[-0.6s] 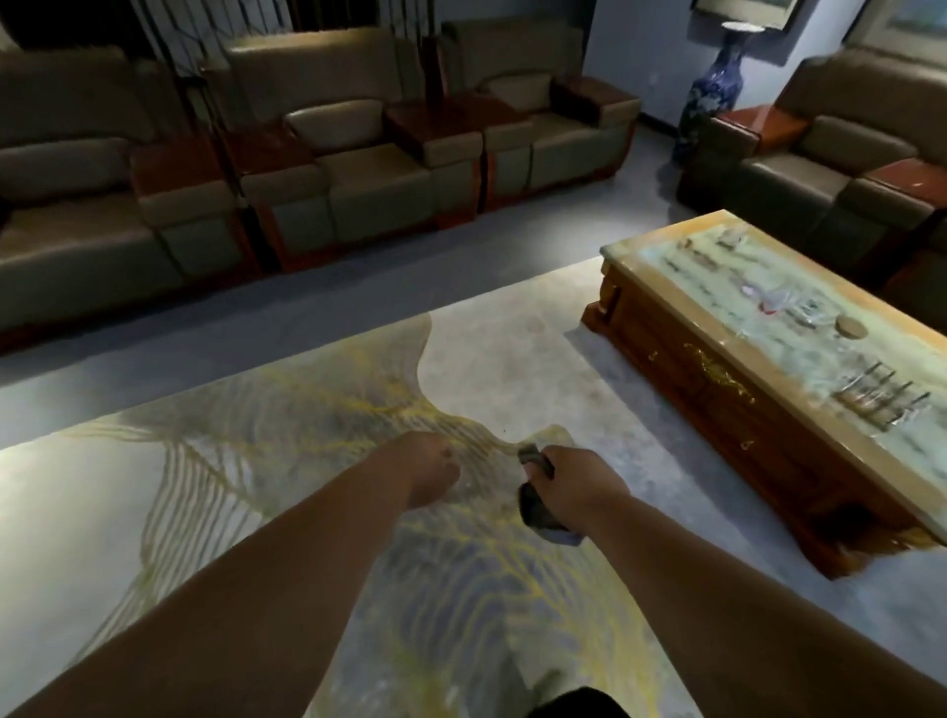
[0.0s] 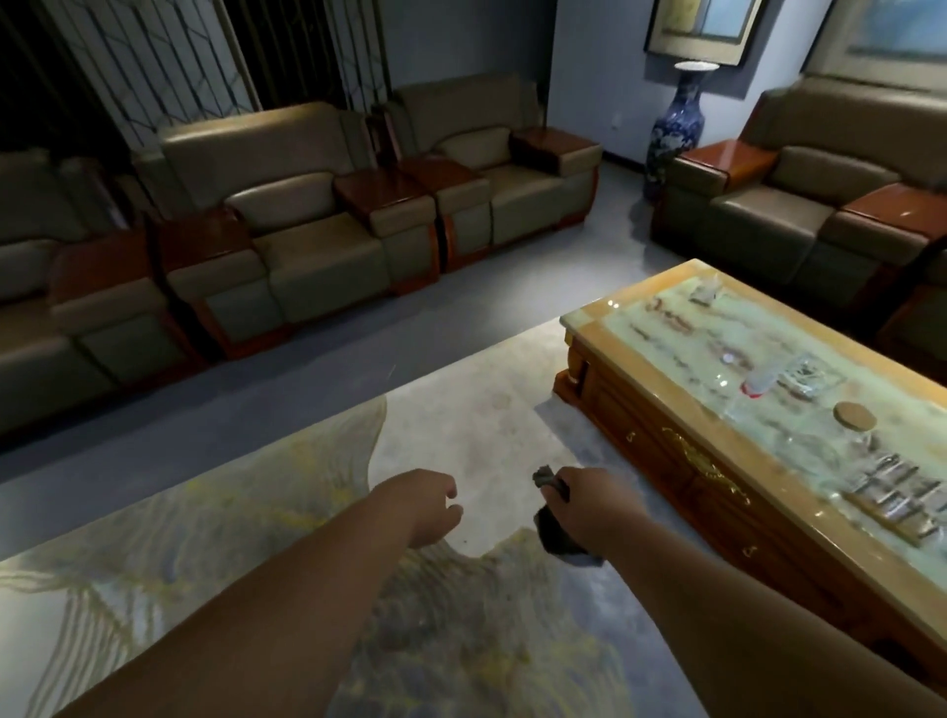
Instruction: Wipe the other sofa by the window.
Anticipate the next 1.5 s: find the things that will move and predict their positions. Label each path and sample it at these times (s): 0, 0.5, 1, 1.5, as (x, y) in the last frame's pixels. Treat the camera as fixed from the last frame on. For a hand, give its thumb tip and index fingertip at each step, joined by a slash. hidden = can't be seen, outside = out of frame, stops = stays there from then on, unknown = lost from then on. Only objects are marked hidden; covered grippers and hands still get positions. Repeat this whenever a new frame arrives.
dark gray cloth: (555, 526) (593, 419) (599, 338) (658, 295)
left hand: (463, 504)/(451, 489) (515, 378)/(511, 378) (538, 290)/(536, 294) (600, 265)/(595, 272)
right hand: (544, 482)/(562, 500) (589, 388)/(600, 405) (603, 318)/(606, 328) (664, 275)/(670, 289)

